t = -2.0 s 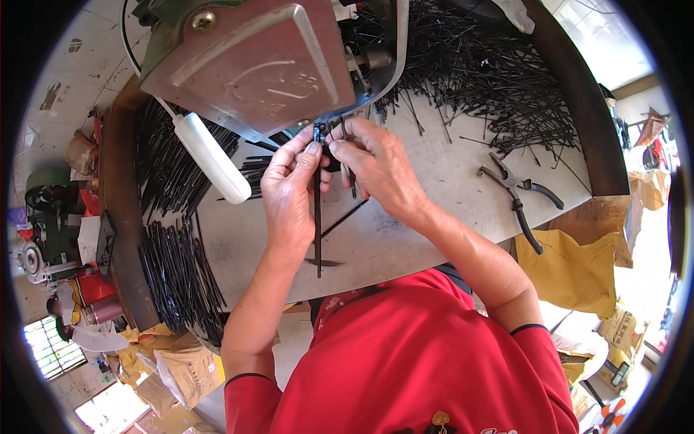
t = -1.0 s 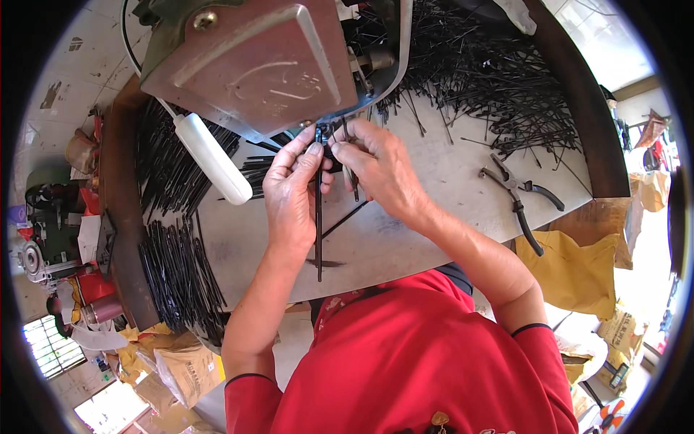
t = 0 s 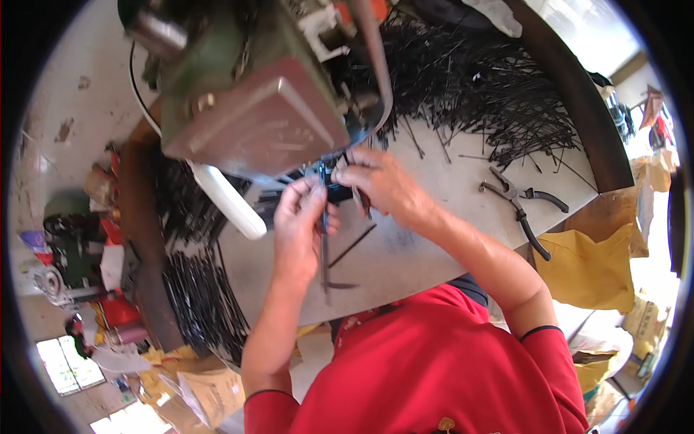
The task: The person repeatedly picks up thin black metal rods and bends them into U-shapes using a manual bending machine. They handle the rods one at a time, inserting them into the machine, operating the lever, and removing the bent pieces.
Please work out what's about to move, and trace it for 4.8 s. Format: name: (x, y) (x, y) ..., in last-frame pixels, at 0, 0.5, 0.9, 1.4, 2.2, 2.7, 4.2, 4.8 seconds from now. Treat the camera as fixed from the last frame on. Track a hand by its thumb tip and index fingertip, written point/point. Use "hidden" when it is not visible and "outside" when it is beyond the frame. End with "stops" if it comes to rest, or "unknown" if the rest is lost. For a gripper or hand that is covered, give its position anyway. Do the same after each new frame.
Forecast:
long black metal rib: (324, 237) (337, 243) (301, 206) (286, 184) (293, 181) (295, 180) (317, 243) (322, 230)
short black metal rib: (356, 190) (362, 176) (368, 164) (365, 150) (366, 156) (366, 151) hidden (333, 239)
left hand: (321, 189)/(320, 183) (338, 228)/(327, 209) (309, 213)/(306, 197) (291, 177)/(278, 178) (293, 179)/(286, 180) (294, 176)/(287, 178) (277, 203)/(281, 198) (312, 179)/(314, 171)
right hand: (341, 176)/(344, 183) (327, 199)/(330, 190) (361, 163)/(362, 162) (376, 140)/(366, 146) (374, 147)/(367, 151) (376, 142)/(366, 146) (508, 119)/(506, 115) (360, 184)/(363, 180)

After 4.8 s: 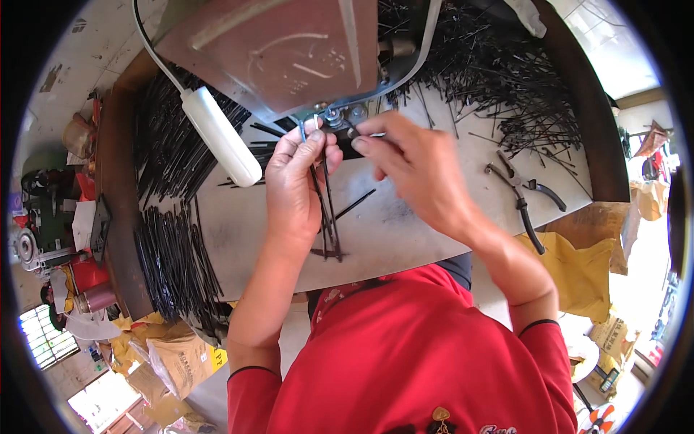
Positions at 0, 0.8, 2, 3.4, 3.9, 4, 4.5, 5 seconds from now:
long black metal rib: (318, 190) (324, 186) (323, 189) (341, 190) (334, 187) (332, 187) (334, 182) (338, 180)
short black metal rib: (329, 201) (331, 195) (331, 197) (362, 196) (355, 193) (353, 193) (357, 187) (360, 186)
long thin black wire: (356, 131) (374, 198) (384, 192) (393, 192) (384, 187) stops
left hand: (314, 132)/(317, 124) (329, 127)/(325, 118) (326, 124)/(324, 118) (342, 139)/(327, 143) (332, 137)/(318, 140) (328, 137)/(316, 139) (333, 131)/(319, 135) (336, 131)/(319, 136)
right hand: (373, 141)/(375, 138) (347, 125)/(343, 130) (345, 120)/(342, 129) (361, 144)/(350, 145) (354, 138)/(342, 141) stops

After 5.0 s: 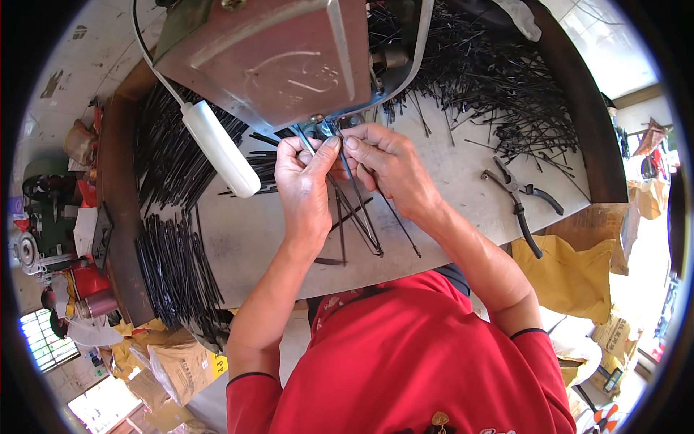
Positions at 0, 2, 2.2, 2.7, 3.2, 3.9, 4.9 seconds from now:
short black metal rib: hidden (275, 196) (305, 178) (320, 140) (320, 138) (323, 141) (368, 183)
short hooked wire: hidden (416, 156) (412, 160) (344, 142) (343, 138) hidden hidden
left hand: (334, 141)/(317, 146) (275, 204)/(274, 199) (305, 192)/(302, 180) (320, 147)/(317, 127) (319, 146)/(318, 128) (319, 148)/(320, 129) (304, 220)/(266, 189)
right hand: (352, 144)/(341, 147) (448, 148)/(441, 143) (426, 157)/(424, 150) (359, 152)/(356, 143) (366, 154)/(363, 143) (358, 153)/(356, 143) (392, 181)/(390, 167)

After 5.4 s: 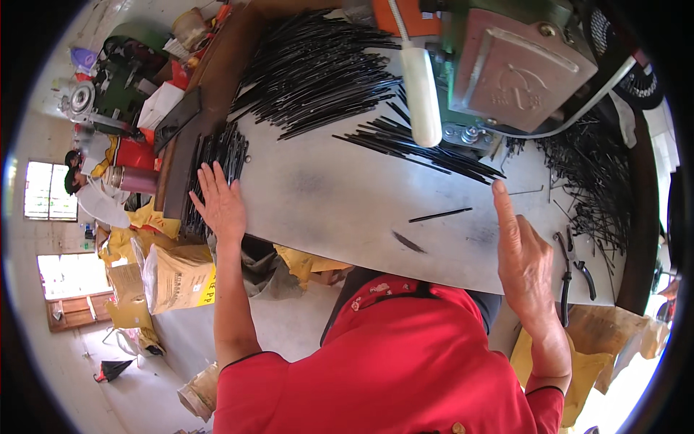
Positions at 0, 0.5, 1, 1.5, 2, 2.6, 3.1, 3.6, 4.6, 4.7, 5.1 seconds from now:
short black metal rib: (480, 201) (487, 207) (489, 183) (477, 170) stops
short hooked wire: hidden (473, 193) (475, 168) (475, 142) (476, 142) hidden hidden hidden hidden hidden hidden
long black metal rib: hidden hidden (439, 130) (429, 185) (432, 187) (438, 192) (439, 188) (441, 187) (434, 191) stops
pile of assembled black ribs: (217, 179) (231, 182) stops
left hand: (235, 184)/(213, 164) (354, 115)/(355, 109) (433, 133)/(433, 123) (453, 139)/(453, 128) (457, 140)/(456, 129) (457, 145)/(457, 131) (459, 142)/(459, 130) stops
right hand: (515, 242)/(499, 186) (487, 211)/(491, 205) (489, 172)/(477, 170) (480, 154)/(468, 155) stops

